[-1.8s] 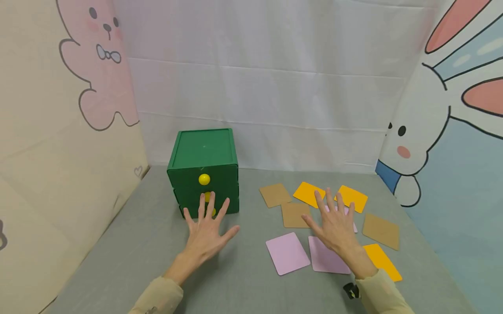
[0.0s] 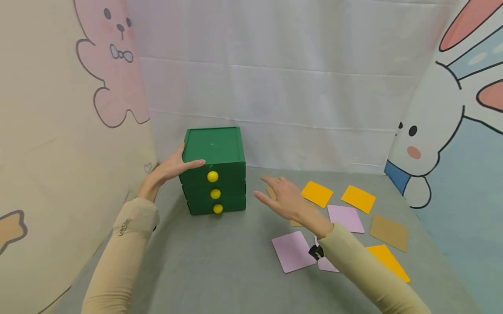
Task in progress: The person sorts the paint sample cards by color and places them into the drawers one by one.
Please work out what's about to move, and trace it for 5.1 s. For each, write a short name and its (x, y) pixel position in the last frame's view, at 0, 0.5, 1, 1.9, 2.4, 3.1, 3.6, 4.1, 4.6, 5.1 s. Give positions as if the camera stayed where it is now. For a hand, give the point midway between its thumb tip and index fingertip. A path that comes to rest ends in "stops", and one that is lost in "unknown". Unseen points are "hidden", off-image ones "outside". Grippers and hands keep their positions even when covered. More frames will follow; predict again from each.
green top drawer with yellow knob: (213, 174) (213, 174) (213, 174) (212, 178) (211, 183) (212, 188) (212, 194) stops
right hand: (257, 187) (218, 184) (208, 179) (207, 184) (207, 192) (206, 205) (206, 217) (206, 221) (216, 231) (279, 247)

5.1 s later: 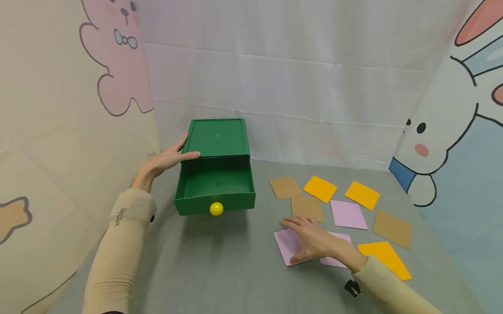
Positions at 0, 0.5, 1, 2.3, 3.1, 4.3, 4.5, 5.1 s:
pink paint sample card: (291, 247) (294, 246) (289, 234) (274, 179) (239, 170) (227, 184) stops
right hand: (281, 241) (289, 247) (286, 236) (270, 182) (234, 172) (224, 176) (244, 176) (306, 219)

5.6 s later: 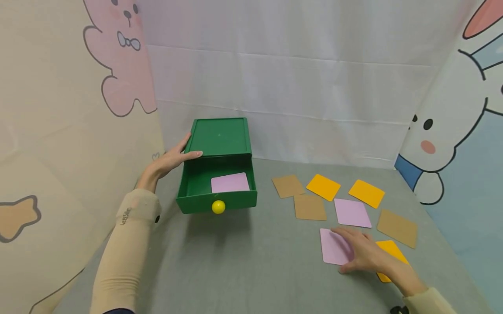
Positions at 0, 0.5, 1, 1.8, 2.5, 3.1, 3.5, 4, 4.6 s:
pink paint sample card: (338, 247) (338, 248) (323, 234) (296, 197) (280, 179) (259, 168) (243, 168) (229, 168) (234, 181)
right hand: (333, 249) (332, 249) (318, 234) (291, 198) (276, 181) (256, 171) (240, 171) (227, 172) (228, 173)

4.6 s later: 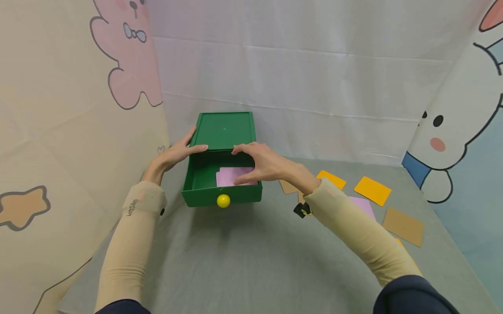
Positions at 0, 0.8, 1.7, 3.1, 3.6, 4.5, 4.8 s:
pink paint sample card: (362, 207) (362, 207) (358, 209) (319, 185) (306, 178) (283, 166) (276, 161)
right hand: (233, 168) (335, 193) (349, 208) (313, 185) (301, 178) (279, 166) (271, 161)

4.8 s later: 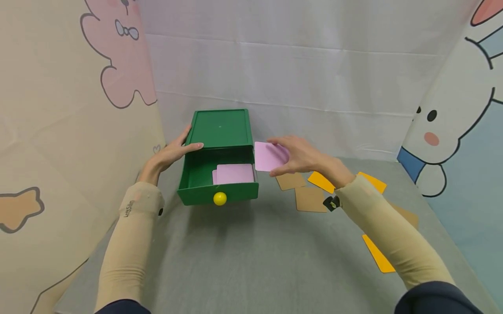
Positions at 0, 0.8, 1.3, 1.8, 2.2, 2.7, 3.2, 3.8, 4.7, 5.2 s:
pink paint sample card: (271, 157) (245, 157) (231, 162) (231, 171) stops
right hand: (267, 158) (240, 158) (227, 163) (226, 166) (230, 183) (223, 218) (213, 205) (212, 204) (213, 198) (213, 192)

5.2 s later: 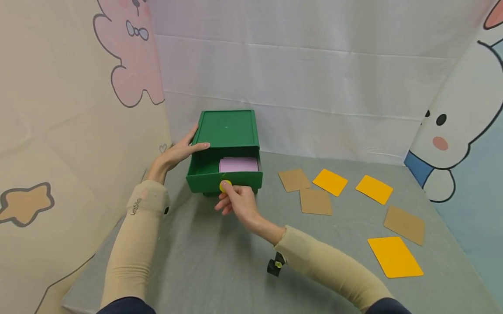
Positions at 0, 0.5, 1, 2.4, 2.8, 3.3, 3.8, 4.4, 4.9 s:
green top drawer with yellow knob: (225, 174) (225, 170) (225, 167) (227, 156) stops
green middle drawer with yellow knob: hidden hidden (229, 177) (229, 177) (229, 177) (228, 175) (228, 177) (228, 182) (227, 187)
right hand: (219, 192) (218, 186) (219, 177) (221, 163) (221, 175) (223, 180) (223, 180) (222, 188) (221, 198)

